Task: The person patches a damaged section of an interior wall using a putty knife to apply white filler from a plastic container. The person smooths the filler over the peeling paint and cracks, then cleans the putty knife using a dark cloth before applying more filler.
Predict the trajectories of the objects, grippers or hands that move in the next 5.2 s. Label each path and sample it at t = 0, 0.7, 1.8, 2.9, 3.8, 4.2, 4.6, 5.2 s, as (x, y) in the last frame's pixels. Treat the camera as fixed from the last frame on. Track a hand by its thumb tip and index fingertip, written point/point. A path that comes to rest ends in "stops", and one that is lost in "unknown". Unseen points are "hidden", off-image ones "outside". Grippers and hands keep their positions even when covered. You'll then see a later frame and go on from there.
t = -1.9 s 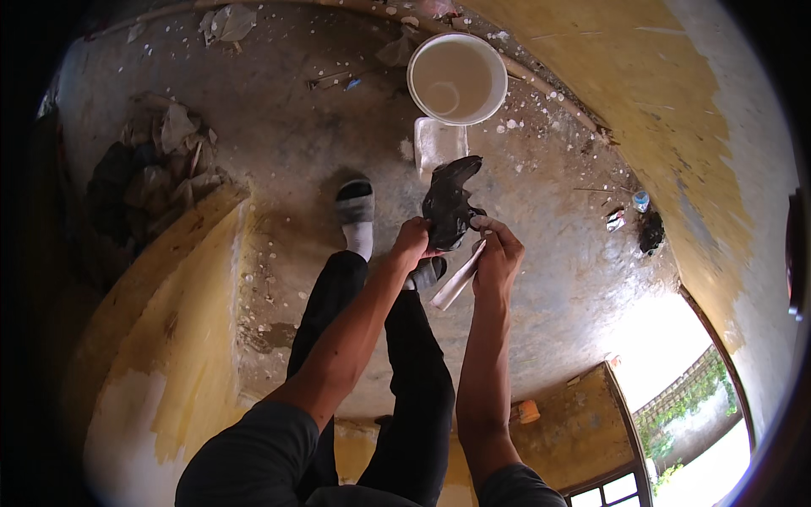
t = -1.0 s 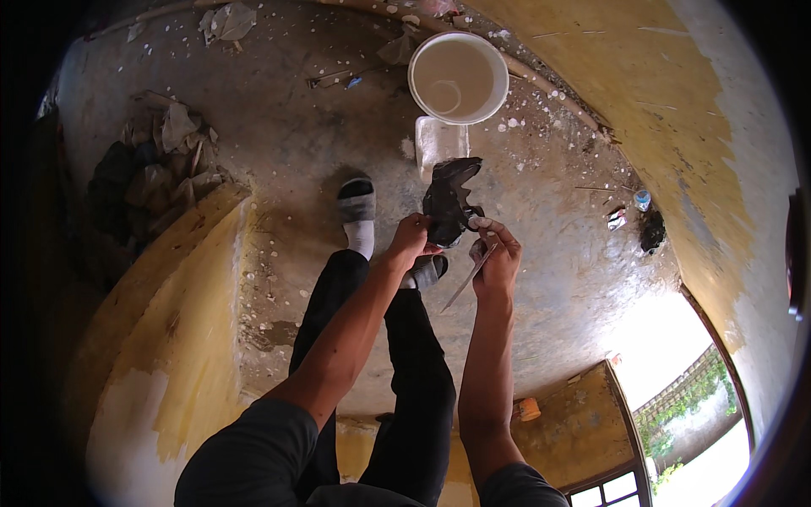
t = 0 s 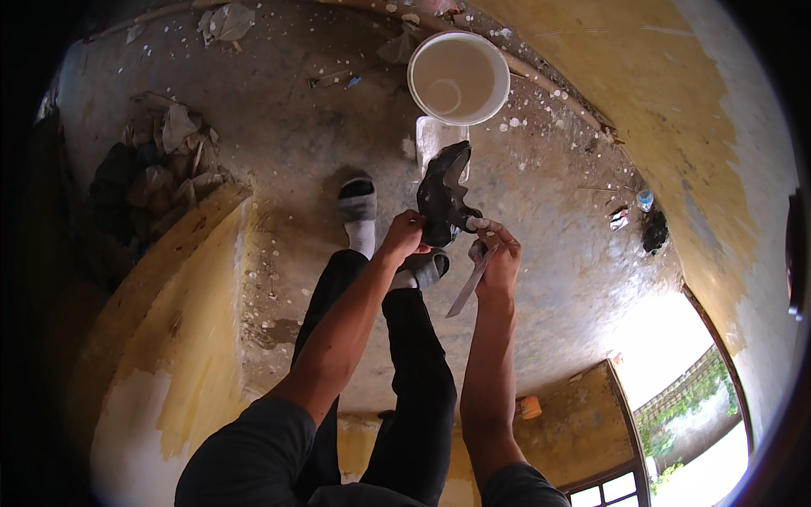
black plastic bag: (442, 196) (463, 220) (452, 200) (441, 191) (448, 198) (448, 198) (448, 198) (442, 200)
wide putty knife: (469, 281) (471, 323) (483, 322) (471, 281) (475, 297) (472, 297) stops
left hand: (424, 218)/(427, 223) (462, 160)/(446, 146) (437, 193)/(454, 198) (428, 189)/(434, 187) (431, 199)/(437, 194) (431, 200)/(438, 195) (433, 202)/(440, 199) (426, 203)/(431, 199)
right hand: (485, 230)/(478, 223) (485, 267)/(478, 259) (499, 245)/(494, 237) (484, 225)/(479, 217) (491, 240)/(483, 233) (488, 238)/(481, 232) stops

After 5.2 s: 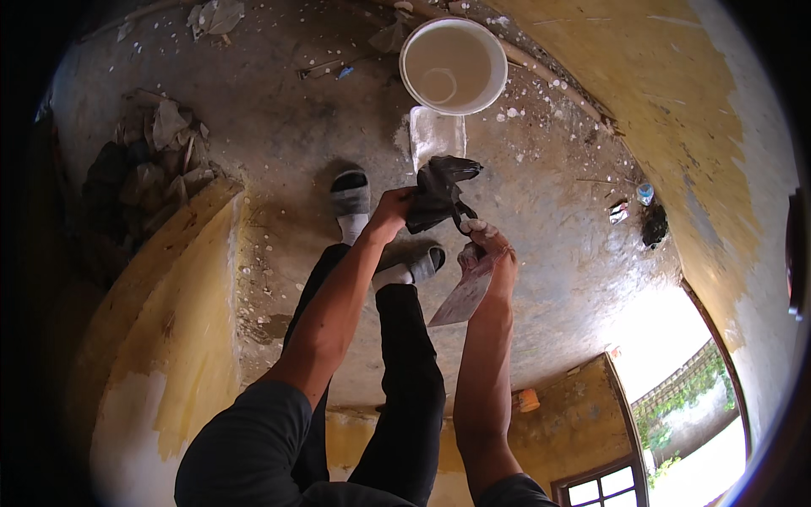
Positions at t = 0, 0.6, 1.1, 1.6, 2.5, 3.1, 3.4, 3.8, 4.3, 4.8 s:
black plastic bag: (437, 193) (439, 195) (438, 197) (523, 233) (530, 114) stops
wide putty knife: (464, 292) (466, 288) (460, 310) (524, 322) (463, 271) (438, 209) (450, 231) (484, 257) (453, 170) (450, 133)
rectangular plastic tray: (437, 136) (437, 136) (437, 136) (437, 136) (437, 136) (442, 149) (431, 163) (391, 164) (343, 123) (339, 105)
left hand: (421, 196)/(426, 191) (422, 202)/(429, 198) (414, 191)/(412, 183) (535, 186)/(528, 173) (421, 174)/(417, 164) (422, 125)/(415, 118) (413, 149)/(412, 128) (356, 139)/(362, 134) (295, 112)/(308, 108) (286, 103)/(302, 98)
right hand: (481, 232)/(475, 226) (482, 230)/(478, 223) (476, 250)/(472, 244) (555, 268)/(551, 258) (482, 231)/(473, 228) (455, 178)/(453, 180) (471, 188)/(470, 189) (499, 190)/(490, 190) (473, 108)/(477, 104) (468, 85)/(484, 86)

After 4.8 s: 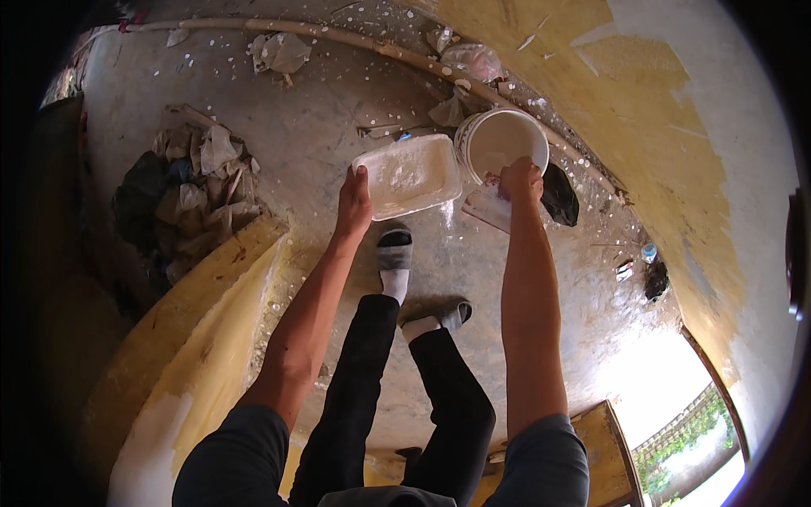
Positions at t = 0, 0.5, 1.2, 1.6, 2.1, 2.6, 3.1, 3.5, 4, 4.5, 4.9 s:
wide putty knife: (489, 205) (534, 236) (544, 225) (548, 248) (524, 248) (510, 224) (499, 220) (512, 250) (631, 378) hidden hidden
rectangular plastic tray: (407, 176) (452, 144) (498, 157) (484, 150) (463, 149) (483, 162) (404, 141) (432, 177) (577, 316) (651, 446) hidden
small translucent plastic cup: (495, 165) (549, 162) (582, 161) (589, 179) (571, 185) (556, 161) (507, 165) (500, 166) (500, 166) hidden hidden
left hand: (361, 167)/(369, 162) (425, 167)/(407, 146) (473, 181)/(458, 152) (448, 179)/(438, 149) (429, 177)/(419, 142) (444, 183)/(439, 153) (368, 166)/(369, 148) (387, 192)/(387, 168) (517, 323)/(534, 266) outside/(626, 434) unknown
right hand: (509, 165)/(520, 165) (566, 177)/(572, 186) (590, 178)/(598, 190) (602, 200)/(598, 207) (580, 205)/(584, 212) (558, 185)/(566, 192) (519, 177)/(527, 178) (568, 216)/(536, 227) (652, 373)/(671, 362) unknown

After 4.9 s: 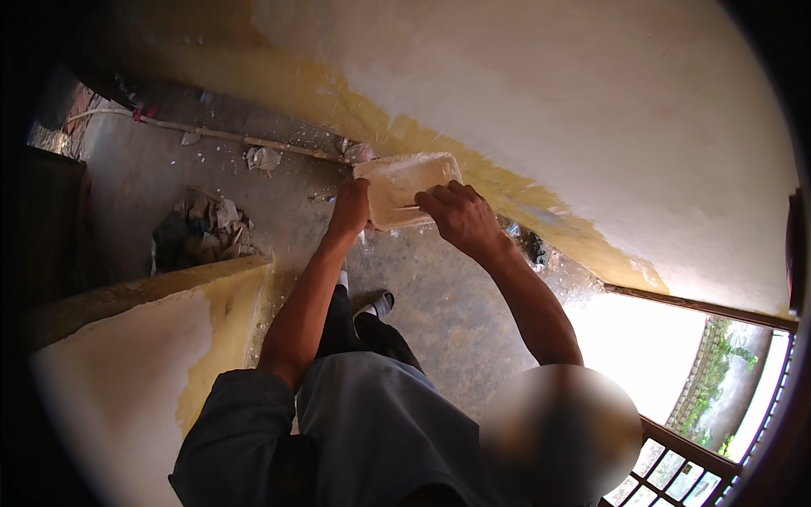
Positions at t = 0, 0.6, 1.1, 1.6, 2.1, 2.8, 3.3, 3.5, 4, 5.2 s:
wide putty knife: (408, 208) (408, 190) (395, 244) (401, 235) (399, 200) (414, 241) (416, 222) (414, 219) (421, 226) (425, 228)
rectangular plastic tray: (405, 189) (409, 214) (395, 223) (387, 217) (400, 206) (399, 204) (406, 204) (405, 204) (408, 208) (415, 201)
left hand: (369, 179)/(377, 173) (370, 203)/(378, 187) (359, 213)/(373, 204) (345, 210)/(360, 201) (360, 192)/(368, 182) (358, 195)/(366, 184) (364, 193)/(374, 181) (365, 197)/(375, 183) (367, 199)/(377, 187) (374, 194)/(383, 183)
right hand: (429, 209)/(425, 202) (442, 195)/(432, 185) (428, 236)/(408, 233) (430, 230)/(417, 223) (422, 196)/(416, 188) (447, 236)/(432, 228) (443, 220)/(433, 211) (439, 218)/(431, 210) (447, 229)/(441, 221) (454, 228)/(446, 218)

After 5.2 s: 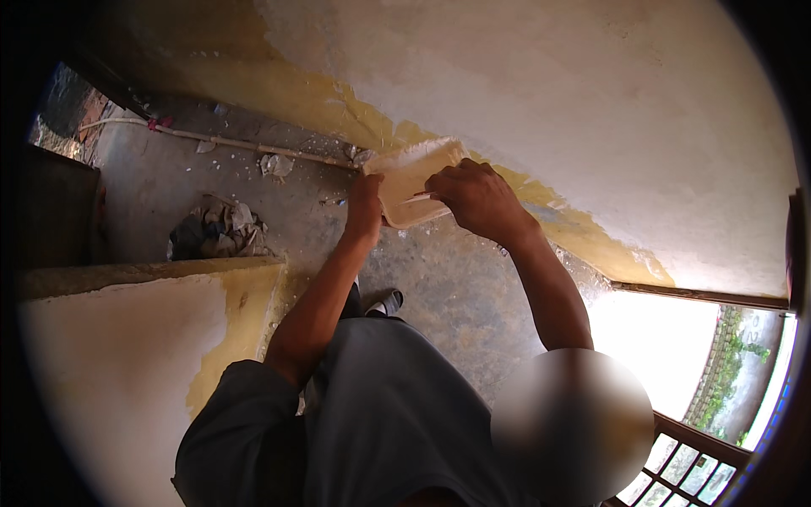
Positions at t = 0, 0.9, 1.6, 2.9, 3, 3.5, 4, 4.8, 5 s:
wide putty knife: (421, 196) (416, 192) (426, 158) (417, 165) (415, 169) (426, 204) (415, 181) (413, 208) (414, 171)
rectangular plastic tray: (414, 183) (416, 183) (429, 188) (427, 195) (423, 196) (410, 184) stops
right hand: (445, 195)/(438, 188) (436, 192)/(431, 186) (449, 158)/(440, 151) (439, 168)/(431, 156) (437, 170)/(429, 159) (451, 203)/(446, 194) (437, 180)/(431, 171) (442, 206)/(433, 202) (441, 174)/(438, 164)

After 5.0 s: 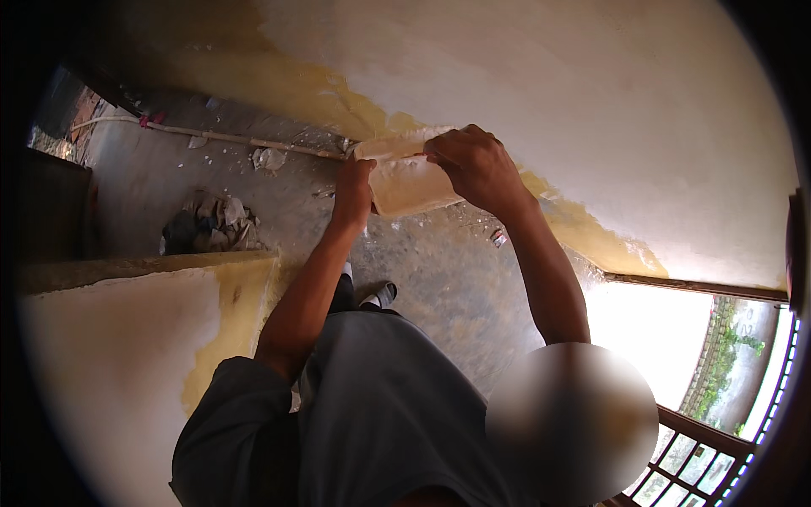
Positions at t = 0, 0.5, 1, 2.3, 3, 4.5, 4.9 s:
wide putty knife: (411, 156) (403, 204) (409, 156) (425, 193) (440, 168) (446, 194) (444, 176)
rectangular plastic tray: (411, 172) (408, 180) (411, 183) (420, 180) (438, 189) (439, 184) (445, 195)
left hand: (370, 161)/(380, 151) (369, 174)/(378, 165) (371, 171)/(381, 157) (376, 168)/(385, 157) (404, 168)/(415, 158) (405, 167)/(413, 159) (413, 175)/(425, 166)
right hand: (437, 159)/(434, 148) (429, 201)/(423, 195) (434, 162)/(428, 153) (450, 192)/(444, 188) (466, 169)/(464, 162) (469, 193)/(466, 190) (469, 182)/(463, 176)

